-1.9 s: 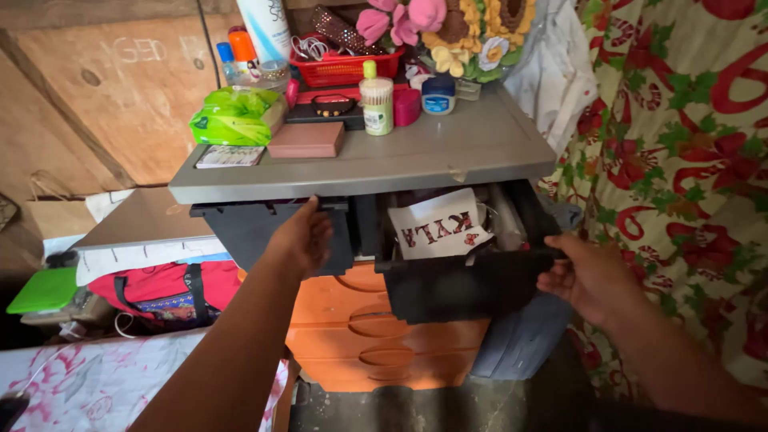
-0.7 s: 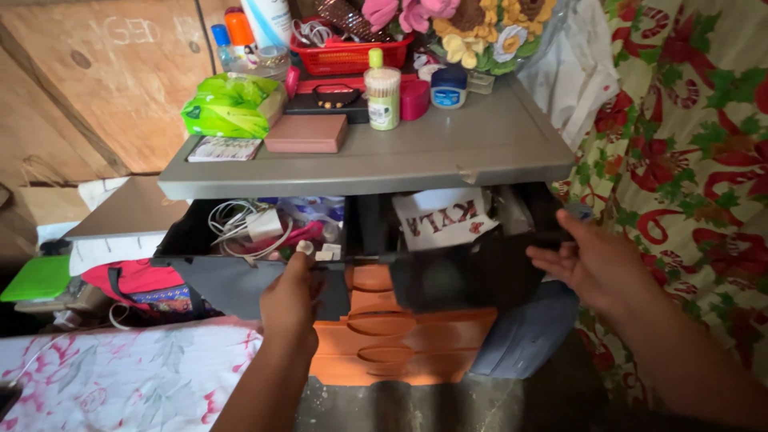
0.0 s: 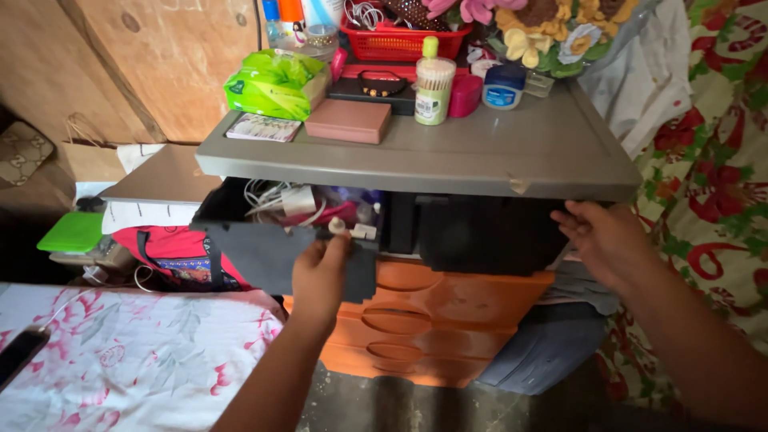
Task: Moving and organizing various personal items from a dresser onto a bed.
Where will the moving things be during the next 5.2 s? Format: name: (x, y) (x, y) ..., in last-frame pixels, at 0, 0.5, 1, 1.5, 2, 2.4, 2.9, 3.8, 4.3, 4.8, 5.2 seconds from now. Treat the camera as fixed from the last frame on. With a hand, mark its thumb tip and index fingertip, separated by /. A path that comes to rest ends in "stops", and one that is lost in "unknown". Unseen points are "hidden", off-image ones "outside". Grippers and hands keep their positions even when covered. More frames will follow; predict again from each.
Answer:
black drawer with KYLA paper: (490, 234) (489, 250) (489, 250) (489, 250) (489, 250) hidden hidden hidden hidden hidden hidden
black drawer with cables: (286, 246) (300, 225) (311, 229) (311, 229) (311, 229) (311, 229) (311, 229) hidden hidden hidden hidden
white and pink floral bedsheet: (126, 360) (126, 360) (126, 360) (126, 360) (126, 360) (63, 305) (23, 333) outside outside outside outside
left hand: (341, 234)/(349, 250) (360, 196)/(355, 209) (293, 334)/(294, 345) (234, 394)/(229, 401) (218, 403)/(196, 413) (200, 431)/outside outside outside outside outside (127, 377)/(115, 376)
right hand: (575, 205)/(574, 198) (539, 263)/(533, 263) (409, 296)/(408, 304) (272, 324)/(278, 331) (212, 325)/(217, 331) (221, 322)/(226, 329) (208, 328)/(214, 333) (255, 346)/(266, 356) (268, 330)/(268, 333) (153, 318)/(157, 321) (45, 359)/(50, 368)

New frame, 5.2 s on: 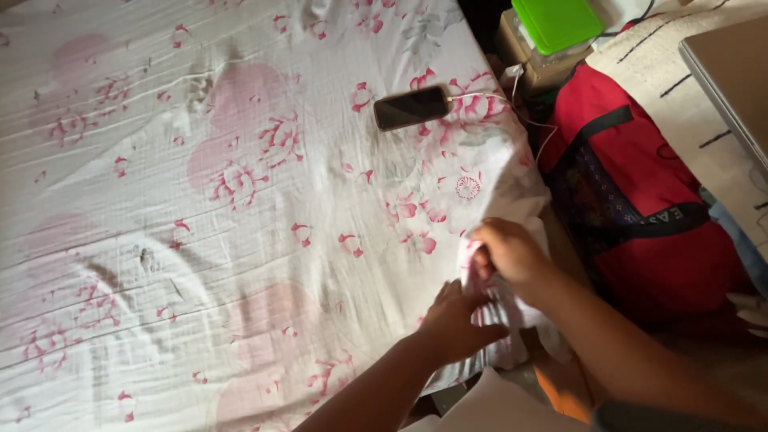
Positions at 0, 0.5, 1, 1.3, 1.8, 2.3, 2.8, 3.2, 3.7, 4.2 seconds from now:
white and pink floral bedsheet: (264, 216) (234, 223) (225, 238) (201, 254) (149, 272) (203, 247) (183, 239) (188, 209) (168, 217) outside
left hand: (503, 335)/(490, 300) (448, 320)/(430, 295) (414, 257)/(404, 243) (400, 295)/(380, 317) (352, 286)/(344, 285) (333, 301)/(345, 304) (320, 276)/(312, 273) (286, 279)/(291, 269) (327, 328)/(309, 294) (392, 340)/(380, 297)
right hand: (479, 233)/(474, 247) (492, 273)/(502, 278) (400, 334)/(432, 350) (373, 335)/(379, 330) (358, 243)/(346, 255) (506, 184)/(477, 195) (463, 87)/(456, 87) (451, 99)/(443, 108) (517, 227)/(496, 240) (601, 297)/(556, 295)

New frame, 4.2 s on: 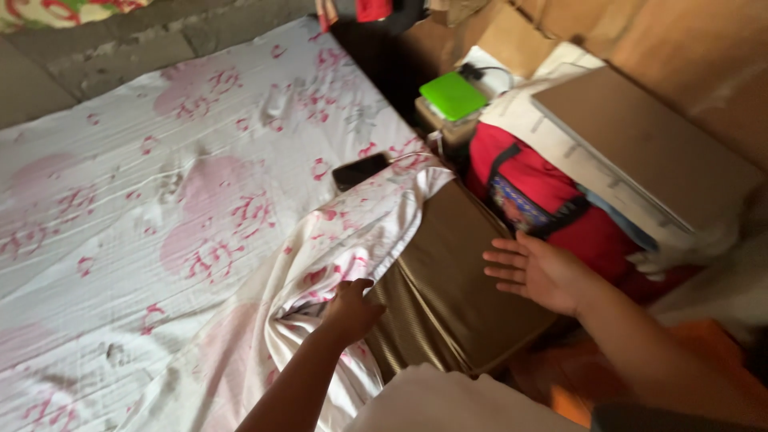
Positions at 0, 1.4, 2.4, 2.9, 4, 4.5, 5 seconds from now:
cotton swab container: hidden outside outside hidden hidden outside (517, 418)
left hand: (384, 310)/(368, 282) outside unknown

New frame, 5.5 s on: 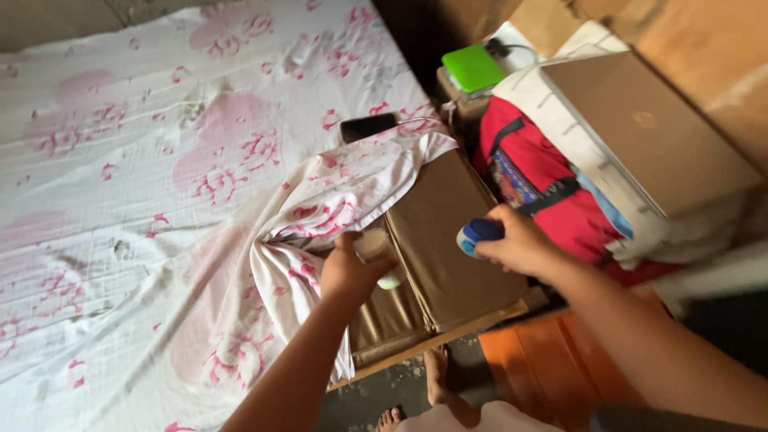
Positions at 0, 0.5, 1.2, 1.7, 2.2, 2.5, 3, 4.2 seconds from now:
cotton swab container: (378, 257) (416, 235) (421, 241) stops
blue-lidded Vaseline jar: (479, 238) (454, 230) (447, 240) (450, 234) stops
left hand: (395, 264)/(356, 237) (426, 239)/(404, 216) (422, 245)/(414, 220) (413, 240)/(395, 210) (400, 271)/(379, 238) (394, 308)/(386, 289) (640, 357)/(629, 333) unknown
right hand: (476, 250)/(483, 224) (457, 234)/(459, 217) (451, 241)/(450, 229) (458, 233)/(463, 216) (481, 243)/(488, 235) (525, 287)/(521, 278) outside unknown

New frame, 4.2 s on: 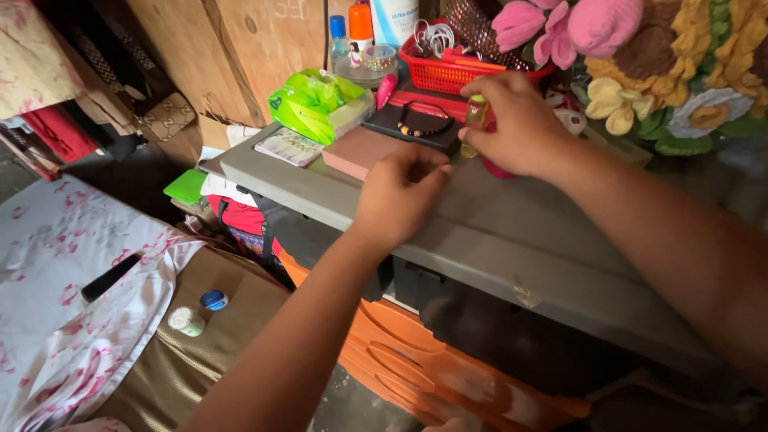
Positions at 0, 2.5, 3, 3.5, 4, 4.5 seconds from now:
small yellow bottle with green cap: (473, 125) (448, 109) (448, 109) (469, 118) (454, 133) (408, 148)
pink heart-shaped box: (498, 164) (498, 164) (498, 164) (498, 164) (498, 164) (502, 139)
right hand: (467, 139)/(471, 93) (493, 130)/(500, 107) (476, 123)/(501, 77) (469, 114)/(475, 82) (497, 95)/(482, 78) (486, 166)/(519, 112)

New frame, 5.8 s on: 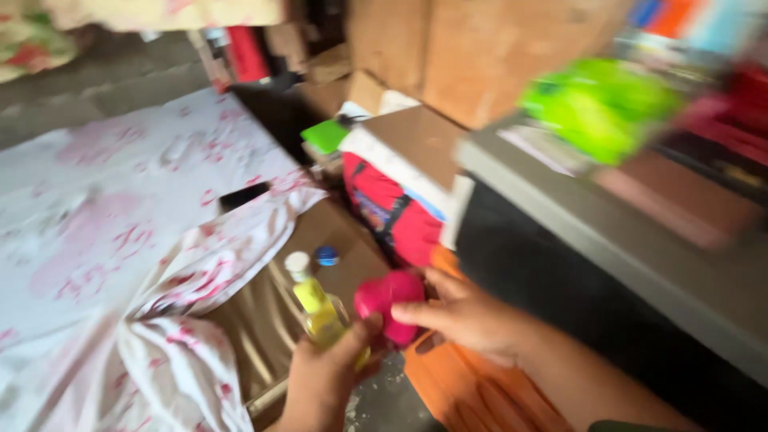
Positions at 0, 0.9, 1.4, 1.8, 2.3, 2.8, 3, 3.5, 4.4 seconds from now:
small yellow bottle with green cap: (322, 314) (246, 315) (261, 303) (256, 310) (256, 310) hidden hidden hidden hidden
pink heart-shaped box: (390, 305) (279, 283) (293, 294) (287, 302) (287, 302) (287, 302) hidden hidden hidden
left hand: (367, 323)/(367, 321) (250, 308)/(239, 307) (260, 299)/(246, 291) (250, 291)/(212, 272) (320, 229)/(312, 217) (592, 167)/(587, 124) outside outside outside
right hand: (399, 311)/(392, 278) (276, 282)/(293, 278) (297, 289)/(308, 296) (311, 297)/(324, 305) (332, 214)/(329, 223) (584, 145)/(560, 141) outside outside outside

